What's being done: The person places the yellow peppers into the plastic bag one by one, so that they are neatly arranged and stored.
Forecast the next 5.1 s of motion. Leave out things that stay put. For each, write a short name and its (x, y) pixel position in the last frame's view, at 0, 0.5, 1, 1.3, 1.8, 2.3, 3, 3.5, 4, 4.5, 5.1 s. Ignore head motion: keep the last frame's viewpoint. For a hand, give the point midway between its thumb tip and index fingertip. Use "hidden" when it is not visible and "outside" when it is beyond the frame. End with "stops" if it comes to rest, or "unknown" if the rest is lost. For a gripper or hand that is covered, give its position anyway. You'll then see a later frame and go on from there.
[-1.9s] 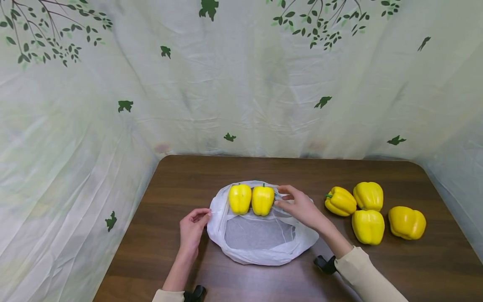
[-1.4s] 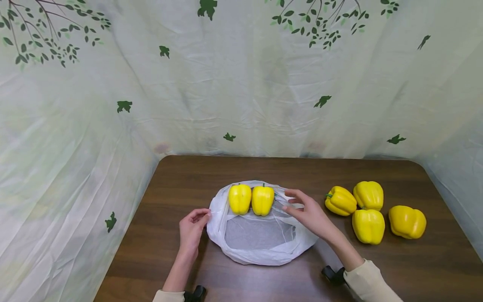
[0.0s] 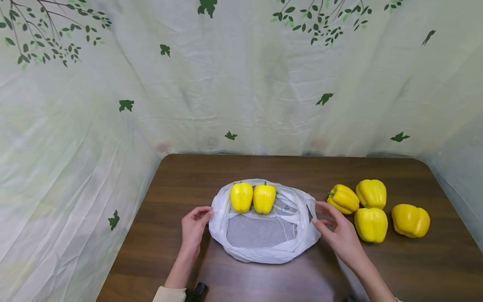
right hand: (306, 212) (320, 213) (339, 211) (350, 211) (363, 210) (366, 212) (372, 214) (369, 215) (370, 219) (372, 218) (365, 215)

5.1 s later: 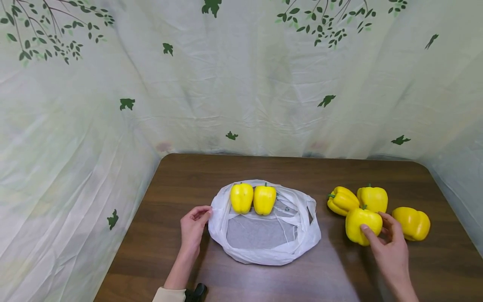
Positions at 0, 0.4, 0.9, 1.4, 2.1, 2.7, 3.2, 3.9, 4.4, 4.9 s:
yellow bell pepper: (363, 226) (355, 225) (346, 220) (336, 217) (325, 214) (315, 212) (306, 210) (298, 205) (295, 204) (294, 205)
right hand: (365, 217) (355, 215) (345, 211) (333, 210) (321, 207) (311, 206) (303, 205) (295, 199) (292, 198) (290, 198)

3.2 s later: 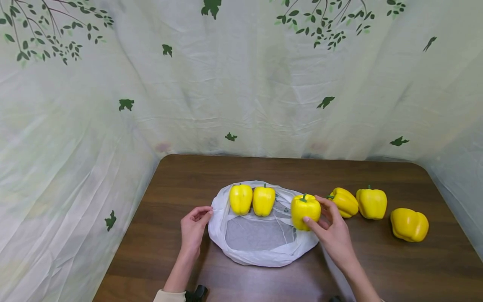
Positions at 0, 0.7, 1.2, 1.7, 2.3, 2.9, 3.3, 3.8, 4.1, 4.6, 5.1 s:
yellow bell pepper: (306, 211) (298, 206) (295, 206) (293, 206) (290, 206) stops
right hand: (302, 207) (294, 201) (291, 200) (290, 199) (286, 198) (283, 198) (283, 198) (283, 198) (282, 199) (284, 198) (290, 201)

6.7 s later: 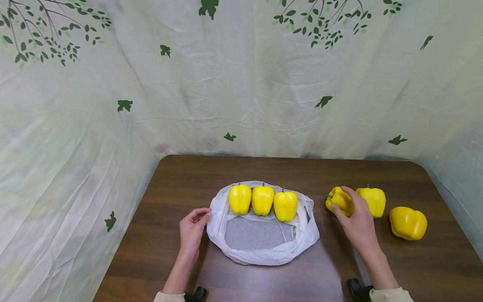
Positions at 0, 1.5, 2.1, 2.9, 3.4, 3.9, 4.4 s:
yellow bell pepper: (340, 201) (339, 202) (336, 205) (335, 205) (330, 204) (326, 205) (324, 206)

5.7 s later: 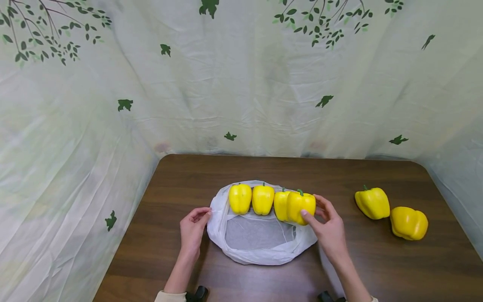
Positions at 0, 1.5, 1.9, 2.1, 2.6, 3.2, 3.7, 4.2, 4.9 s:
yellow bell pepper: (301, 208) (277, 216) (271, 218) (268, 220) (261, 222) (254, 225) (249, 227) (245, 229) (241, 231)
right hand: (300, 202) (276, 210) (269, 212) (266, 214) (260, 216) (253, 218) (247, 220) (243, 220) (238, 222)

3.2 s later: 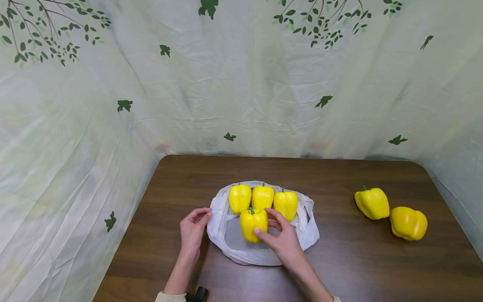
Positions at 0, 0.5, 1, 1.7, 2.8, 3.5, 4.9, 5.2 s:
yellow bell pepper: (254, 226) (248, 228) (245, 229) (240, 231) (236, 232) stops
right hand: (253, 219) (247, 221) (242, 221) (238, 223) (235, 224) (240, 225) (270, 225) (277, 224)

